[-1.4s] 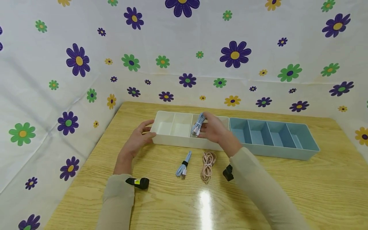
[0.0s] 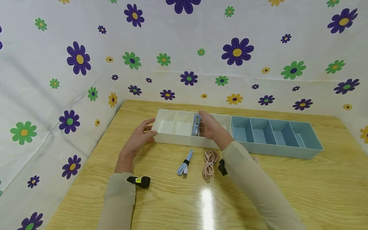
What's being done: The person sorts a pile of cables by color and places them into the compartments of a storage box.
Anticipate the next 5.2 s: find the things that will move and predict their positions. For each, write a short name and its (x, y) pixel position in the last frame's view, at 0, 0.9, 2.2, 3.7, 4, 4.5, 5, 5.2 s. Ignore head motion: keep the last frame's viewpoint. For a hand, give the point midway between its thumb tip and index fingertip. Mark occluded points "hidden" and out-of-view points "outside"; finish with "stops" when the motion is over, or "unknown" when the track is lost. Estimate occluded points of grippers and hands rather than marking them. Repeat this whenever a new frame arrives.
right hand: (190, 115) (191, 116) (202, 113) (240, 123) (239, 124) stops

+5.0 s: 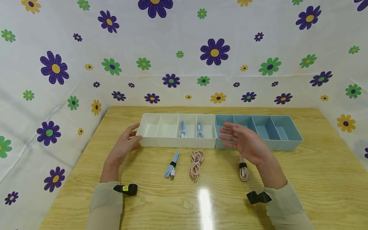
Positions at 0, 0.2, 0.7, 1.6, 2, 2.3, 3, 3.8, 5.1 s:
right hand: (219, 126) (219, 126) (217, 128) (217, 131) (217, 133) (217, 133) (214, 133) (193, 138) (167, 158)

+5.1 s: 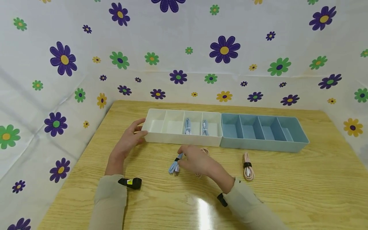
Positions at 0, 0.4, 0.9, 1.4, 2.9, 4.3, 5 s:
light blue cable with black strap: (176, 163) (176, 163) (175, 162) (174, 160) (176, 139) (179, 128) (175, 122)
right hand: (172, 155) (171, 155) (166, 154) (166, 153) (171, 135) (173, 125) (170, 118)

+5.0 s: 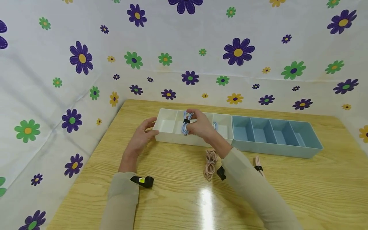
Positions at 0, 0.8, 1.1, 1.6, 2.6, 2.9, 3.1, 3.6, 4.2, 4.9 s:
light blue cable with black strap: (186, 123) (182, 120) (180, 122) (178, 125) (180, 126) stops
right hand: (181, 119) (177, 117) (175, 119) (173, 120) (175, 115) (175, 115) (176, 114) (177, 111) (192, 105) (211, 113)

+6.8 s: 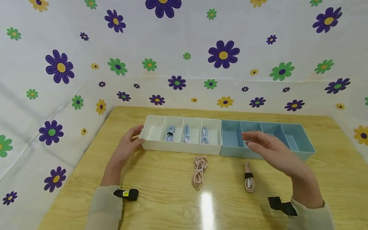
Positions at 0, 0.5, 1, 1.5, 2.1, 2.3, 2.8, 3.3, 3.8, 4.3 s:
right hand: (235, 138) (239, 139) (226, 147) (210, 156) (197, 169) (193, 173) (187, 184) (188, 187) (188, 183) (189, 174)

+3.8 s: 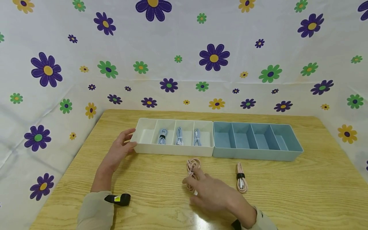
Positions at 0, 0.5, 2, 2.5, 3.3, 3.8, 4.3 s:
right hand: (181, 185) (182, 176) (183, 173) (182, 173) (184, 170) (185, 178) (187, 173)

